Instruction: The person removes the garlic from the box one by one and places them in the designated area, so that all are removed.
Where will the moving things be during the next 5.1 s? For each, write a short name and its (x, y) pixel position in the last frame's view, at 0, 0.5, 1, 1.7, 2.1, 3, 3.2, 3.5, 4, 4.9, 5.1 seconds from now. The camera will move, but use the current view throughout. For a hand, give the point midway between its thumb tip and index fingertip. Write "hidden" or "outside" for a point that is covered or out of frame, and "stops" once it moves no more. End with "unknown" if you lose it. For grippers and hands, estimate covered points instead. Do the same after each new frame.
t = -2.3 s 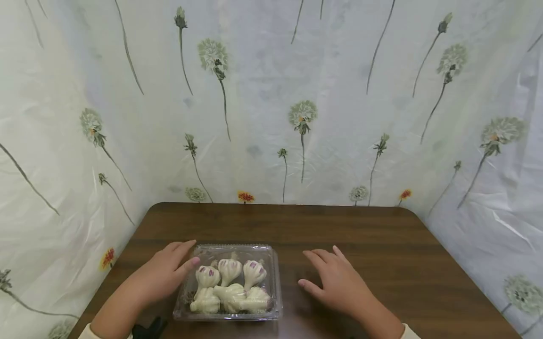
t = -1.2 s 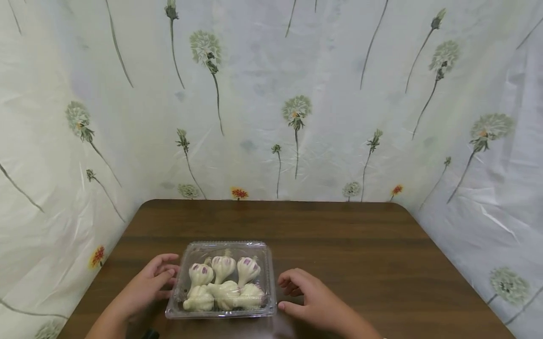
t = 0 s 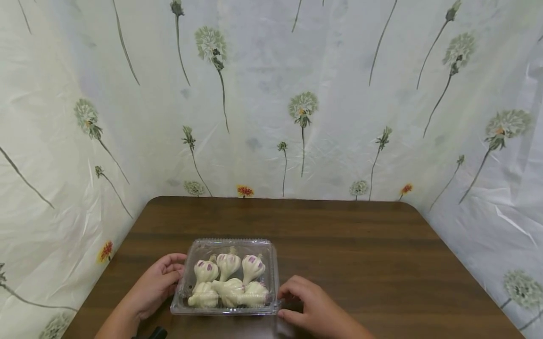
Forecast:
clear plastic clamshell box: (227, 277) (226, 276) (227, 277) (226, 275) (227, 275) (228, 272) (228, 271) (229, 269) (229, 257) (230, 251) (230, 250)
right hand: (288, 301) (288, 304) (288, 304) (288, 294) (290, 282) (290, 250) (289, 244) (289, 240) (288, 229) (289, 222) (290, 221)

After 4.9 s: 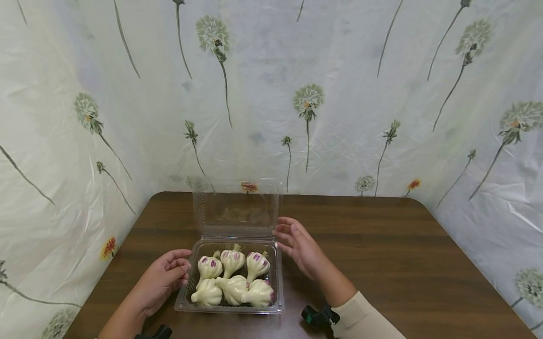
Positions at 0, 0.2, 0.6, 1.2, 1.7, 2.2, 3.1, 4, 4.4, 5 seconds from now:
right hand: (294, 219) (294, 218) (295, 219) (294, 222) (294, 226) (301, 234) (291, 249) (272, 271) (270, 274) (265, 279)

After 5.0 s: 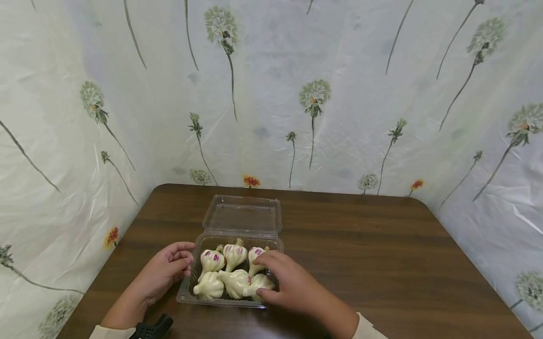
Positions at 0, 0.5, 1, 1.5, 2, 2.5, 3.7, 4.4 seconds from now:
white garlic bulb with purple streaks: (260, 286) (261, 285) (261, 285) (260, 286) (260, 287) (262, 285) (268, 266) (276, 255)
right hand: (267, 273) (265, 277) (264, 281) (263, 285) (264, 286) (266, 281) (275, 259) (286, 245)

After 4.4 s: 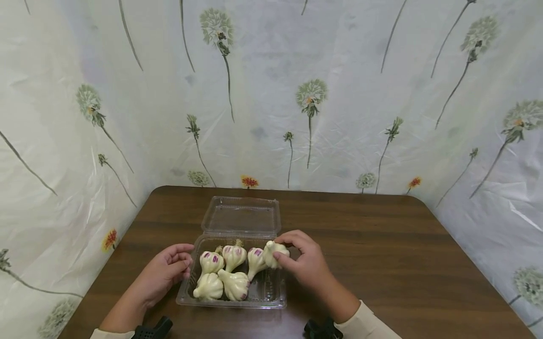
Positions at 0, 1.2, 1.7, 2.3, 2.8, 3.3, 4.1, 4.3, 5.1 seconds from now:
white garlic bulb with purple streaks: (275, 254) (294, 239) (305, 239) (326, 237) (339, 237) (346, 240) (347, 244) (348, 246) (352, 249)
right hand: (284, 245) (308, 230) (320, 230) (339, 227) (351, 226) (359, 229) stops

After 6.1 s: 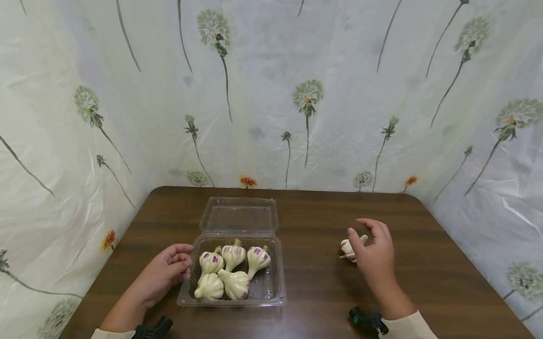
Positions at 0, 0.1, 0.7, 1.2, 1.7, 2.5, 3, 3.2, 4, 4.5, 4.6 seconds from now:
right hand: (360, 223) (355, 225) (310, 243) (293, 249) (279, 254) (261, 258) (256, 261) (254, 263) (247, 272) (248, 278) (248, 279)

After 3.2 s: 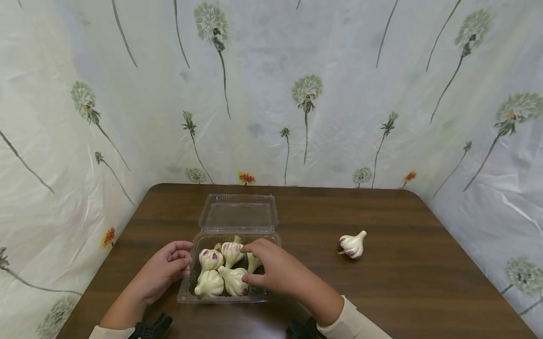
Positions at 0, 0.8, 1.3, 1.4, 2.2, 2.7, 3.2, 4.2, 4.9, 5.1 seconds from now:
white garlic bulb: (234, 281) (234, 281) (235, 280) (235, 280) (236, 279) (236, 275) (238, 269) (255, 241) (275, 234) (281, 231)
right hand: (253, 260) (247, 269) (247, 275) (247, 276) (249, 274) (247, 269) (249, 263) (268, 236) (287, 231) (293, 229)

